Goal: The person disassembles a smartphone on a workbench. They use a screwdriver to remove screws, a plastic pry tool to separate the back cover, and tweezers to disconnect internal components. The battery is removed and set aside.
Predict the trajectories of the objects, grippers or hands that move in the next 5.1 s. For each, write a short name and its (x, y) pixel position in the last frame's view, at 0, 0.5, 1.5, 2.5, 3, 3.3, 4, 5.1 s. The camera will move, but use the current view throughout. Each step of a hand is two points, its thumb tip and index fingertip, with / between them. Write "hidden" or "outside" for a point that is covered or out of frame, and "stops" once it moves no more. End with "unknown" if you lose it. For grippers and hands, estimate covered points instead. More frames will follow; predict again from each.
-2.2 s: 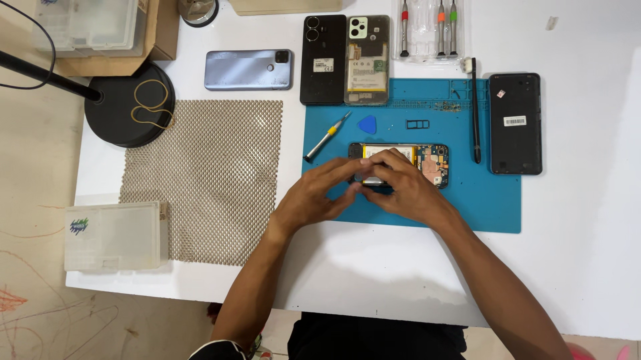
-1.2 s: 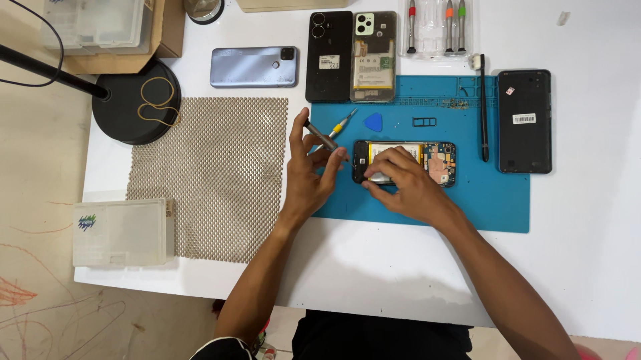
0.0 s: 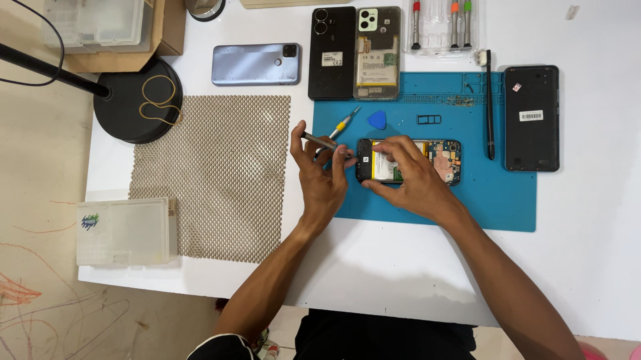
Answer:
silver screwdriver with black cap: (322, 143) (323, 144) (307, 129) (353, 191) (351, 184) (337, 165) (316, 144) (335, 145)
black speaker cover module: (365, 159) (365, 159) (365, 159) (365, 159) (353, 223) (357, 192) (380, 129) (422, 94)
left hand: (343, 150)/(302, 122) (345, 150)/(305, 123) (321, 141)/(311, 111) (345, 225)/(342, 204) (346, 223)/(342, 201) (349, 197)/(325, 185) (345, 151)/(328, 160) (339, 157)/(332, 152)
right hand: (366, 187)/(375, 148) (360, 192)/(371, 136) (381, 172)/(381, 160) (411, 109)/(408, 103) (390, 151)/(392, 147) (398, 114)/(401, 111) (403, 125)/(401, 115) (410, 131)/(408, 123)

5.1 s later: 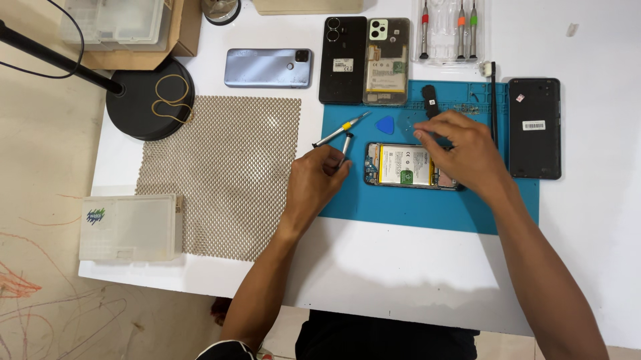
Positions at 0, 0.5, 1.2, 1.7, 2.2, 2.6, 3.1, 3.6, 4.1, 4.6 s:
silver screwdriver with black cap: (346, 150) (367, 149) stops
blue triangular pry pick: (386, 125) (385, 123) (363, 171) (370, 173) (369, 175) (366, 174) (367, 172) (358, 152) (403, 156) (467, 156)
left hand: (348, 162)/(341, 157) (352, 153)/(347, 148) (361, 167)/(363, 162) (369, 175)/(366, 170) (366, 175)/(363, 171) (371, 174)/(369, 170) (366, 169)/(365, 164) (354, 155)/(355, 141) (394, 165)/(390, 147) (398, 203)/(409, 146)
right hand: (418, 138)/(417, 131) (386, 130)/(391, 117) (386, 156)/(386, 155) (386, 158)/(385, 155) (386, 159)/(384, 156) (386, 159)/(385, 155) (386, 160)/(385, 158) (392, 180)/(381, 177) (420, 167)/(413, 143) (466, 162)/(469, 152)

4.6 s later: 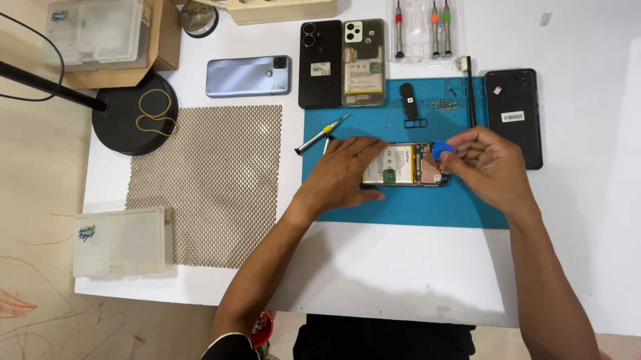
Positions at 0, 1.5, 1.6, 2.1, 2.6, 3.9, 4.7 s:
opened smartphone: (400, 164) (403, 166) (397, 157) (381, 146) (381, 146) (380, 145) (395, 159)
white and yellow phone battery: (392, 165) (393, 174) (390, 164) (383, 155) (382, 155) (381, 155) (388, 170)
blue triangular pry pick: (442, 150) (464, 143) (459, 146) (419, 162) (417, 164) (419, 158) (424, 150)
left hand: (380, 201)/(386, 144) (392, 204)/(378, 170) (398, 180)/(382, 162) (392, 165)/(380, 141) (392, 167)/(380, 142) (389, 165)/(377, 139) (389, 177)/(381, 139)
right hand: (443, 156)/(445, 146) (465, 144)/(467, 132) (460, 149)/(462, 136) (419, 167)/(420, 152) (416, 170)/(417, 156) (419, 163)/(422, 149) (426, 155)/(431, 142)

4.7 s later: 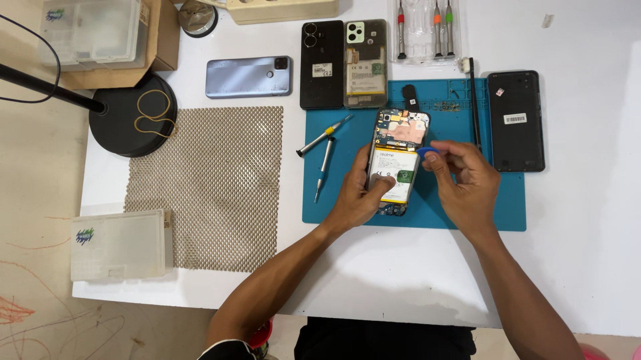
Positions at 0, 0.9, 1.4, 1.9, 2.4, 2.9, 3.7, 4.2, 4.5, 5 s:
opened smartphone: (397, 162) (366, 143) (374, 154) (371, 151) (364, 143) (372, 153) (395, 174) stops
white and yellow phone battery: (393, 174) (375, 152) (385, 162) (382, 159) (375, 152) (374, 165) (388, 174) stops
blue triangular pry pick: (427, 153) (419, 168) (419, 169) (418, 166) (418, 162) (432, 154) (421, 153) (375, 172) stops
left hand: (391, 180)/(383, 141) (377, 158)/(356, 136) (391, 175)/(369, 153) (387, 172)/(366, 147) (375, 158)/(356, 136) (384, 166)/(365, 128) (402, 188)/(407, 139) (379, 175)/(375, 163) (378, 177)/(378, 174) (377, 176)/(378, 171)
right hand: (429, 158)/(433, 145) (426, 165)/(427, 160) (426, 162)/(428, 161) (426, 161)/(426, 158) (423, 161)/(427, 155) (436, 156)/(437, 143) (431, 157)/(430, 146) (397, 177)/(398, 168) (399, 179)/(397, 171) (396, 181)/(395, 174)

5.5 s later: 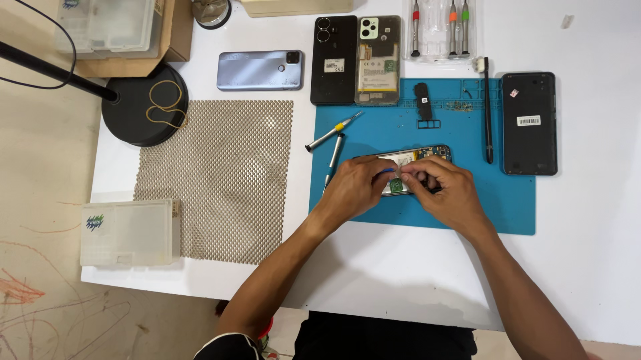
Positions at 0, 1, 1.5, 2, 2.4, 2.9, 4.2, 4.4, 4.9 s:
opened smartphone: (405, 170) (405, 170) (405, 170) (403, 171) (404, 172) (404, 169) (405, 191) stops
white and yellow phone battery: (397, 172) (392, 172) (388, 171) (392, 172) (392, 172) (393, 169) (410, 164) (421, 162) (414, 164)
blue triangular pry pick: (388, 170) (372, 156) (353, 146) stops
left hand: (393, 174)/(395, 170) (377, 156)/(376, 143) (360, 147)/(358, 135) (372, 159)/(381, 138) (382, 202)/(390, 156) (382, 205)/(390, 152) (388, 178)/(401, 171) (397, 180)/(413, 171) (390, 172)/(398, 155)
right hand: (403, 180)/(402, 171) (390, 188)/(399, 181) (391, 187)/(401, 189) (401, 202)/(390, 179) (401, 201)/(397, 191) (403, 202)/(396, 193) (418, 182)/(440, 159) (434, 174)/(427, 157) (427, 169)/(433, 152)

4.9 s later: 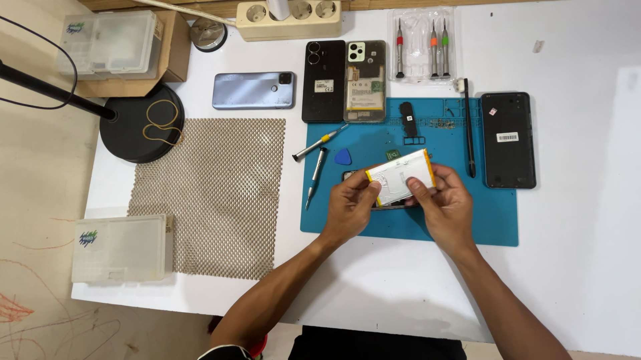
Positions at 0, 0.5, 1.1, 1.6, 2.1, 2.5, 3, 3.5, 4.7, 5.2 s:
opened smartphone: (393, 204) (393, 204) (393, 204) (393, 204) (393, 204) (393, 204) (393, 204) (393, 204) (380, 188) (380, 189)
white and yellow phone battery: (402, 178) (406, 177) (404, 173) (404, 173) (414, 174) (460, 147) (506, 125) (501, 126) (493, 130) (493, 130)
silver screwdriver with black cap: (316, 177) (316, 177) (316, 177) (316, 177) (316, 177) (316, 177) (316, 177) (316, 177) hidden (316, 162)
left hand: (378, 185)/(386, 170) (385, 187)/(388, 176) (385, 187)/(386, 172) (387, 190)/(390, 176) (400, 200)/(404, 181) (415, 217)/(420, 193) (413, 216)/(419, 198) (404, 203)/(409, 183) (332, 173)/(326, 161) (321, 165)/(310, 156)
right hand: (414, 182)/(419, 166) (424, 179)/(418, 168) (417, 182)/(410, 173) (421, 181)/(412, 173) (418, 184)/(423, 159) (463, 152)/(472, 136) (510, 123)/(530, 112) (506, 127)/(525, 119) (395, 215)/(401, 167) (394, 215)/(402, 167)

